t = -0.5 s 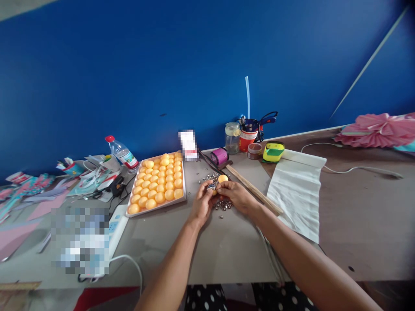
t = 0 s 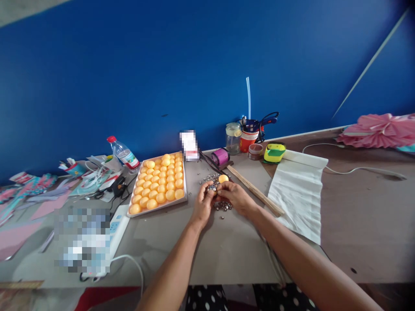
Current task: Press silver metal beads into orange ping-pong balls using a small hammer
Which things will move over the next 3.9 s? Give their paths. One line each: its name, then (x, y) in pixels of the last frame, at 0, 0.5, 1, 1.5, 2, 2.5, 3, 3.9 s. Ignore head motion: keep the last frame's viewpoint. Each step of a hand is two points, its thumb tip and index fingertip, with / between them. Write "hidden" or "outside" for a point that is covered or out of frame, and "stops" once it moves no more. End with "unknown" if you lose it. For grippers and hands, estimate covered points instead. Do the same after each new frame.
orange ping-pong ball studded with silver beads: (211, 188) (213, 189) (207, 188) (205, 189) (205, 188) (200, 188) (198, 188) (197, 191)
small hammer with wooden handle: (253, 188) (253, 188) (253, 188) (254, 188) (251, 183) (223, 186) (219, 187) (222, 191)
left hand: (213, 191)/(210, 184) (213, 188)/(211, 182) (209, 186)/(206, 182) (206, 185)/(206, 182) (205, 184)/(205, 182) (192, 181)/(202, 182) (189, 182)/(200, 183) (187, 182)/(198, 184)
right hand: (217, 192)/(219, 191) (218, 187)/(222, 189) (240, 182)/(239, 177) (244, 182)/(244, 179) (246, 178)/(245, 179) (223, 188)/(226, 192) (224, 190)/(226, 193) (225, 191)/(233, 196)

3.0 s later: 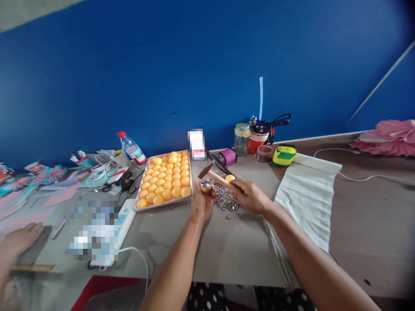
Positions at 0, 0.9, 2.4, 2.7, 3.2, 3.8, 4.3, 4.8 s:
small hammer with wooden handle: (230, 186) (232, 190) (236, 184) (236, 184) (231, 189) (232, 190) (233, 186) (248, 175)
right hand: (232, 190)/(234, 193) (233, 191)/(241, 196) (232, 189)/(240, 196) (232, 189)/(241, 196) (231, 190)/(240, 196) (230, 191)/(238, 196) (230, 189)/(236, 195) (245, 177)/(248, 179)

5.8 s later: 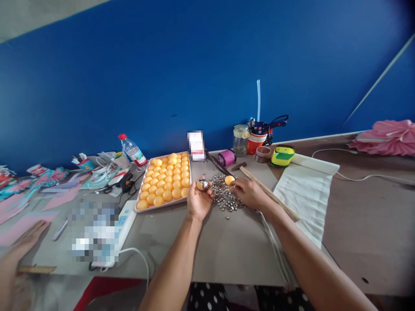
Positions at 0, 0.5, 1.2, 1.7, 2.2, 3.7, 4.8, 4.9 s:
orange ping-pong ball studded with silver beads: (202, 185) (206, 185) (208, 185) (212, 186) (216, 186) (213, 187) stops
left hand: (195, 181)/(204, 178) (199, 181)/(208, 177) (207, 184)/(208, 175) (212, 185)/(212, 177) (217, 188)/(216, 179) (216, 187)/(212, 181) (215, 190)/(213, 182) (214, 190)/(213, 182)
right hand: (234, 187)/(231, 186) (227, 193)/(226, 194) (230, 191)/(228, 192) (228, 183)/(229, 186) (224, 188)/(226, 189) (231, 193)/(228, 191) (225, 194)/(224, 197) (225, 193)/(225, 197)

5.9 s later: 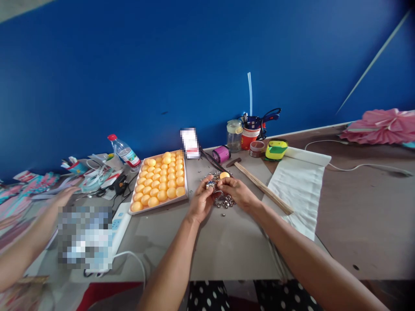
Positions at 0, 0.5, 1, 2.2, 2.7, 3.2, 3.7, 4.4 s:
right hand: (218, 187)/(219, 187) (218, 188)/(220, 189) (218, 190)/(222, 190) (225, 190)/(223, 189) (225, 186)/(225, 189) (228, 186)/(228, 188) (226, 181)/(226, 182) (223, 180)/(223, 181)

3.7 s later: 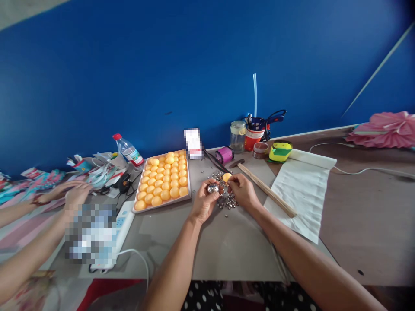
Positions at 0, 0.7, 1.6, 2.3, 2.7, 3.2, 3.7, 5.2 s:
left hand: (220, 194)/(214, 182) (209, 181)/(214, 184) (214, 186)/(214, 179) (218, 188)/(217, 180) (220, 190)/(218, 181) (211, 184)/(209, 181) stops
right hand: (229, 182)/(229, 183) (226, 181)/(226, 182) (221, 187)/(223, 186) (222, 187)/(223, 188) (222, 189)/(225, 188) (228, 189)/(224, 187) (226, 189)/(226, 191) (225, 183)/(224, 187)

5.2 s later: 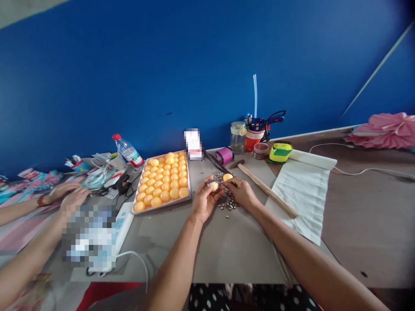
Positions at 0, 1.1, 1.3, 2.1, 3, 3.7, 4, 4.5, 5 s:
left hand: (213, 185)/(212, 178) (214, 185)/(213, 178) (214, 185)/(213, 178) (216, 187)/(215, 179) (220, 190)/(219, 180) (222, 191)/(222, 181) (214, 185)/(214, 178) (213, 184)/(213, 178) (210, 183)/(211, 178)
right hand: (226, 184)/(225, 188) (232, 179)/(229, 181) (231, 184)/(228, 182) (227, 180)/(229, 187) (224, 188)/(229, 194) (225, 190)/(230, 195) (231, 184)/(230, 186) (229, 191)/(228, 194) (231, 184)/(230, 188)

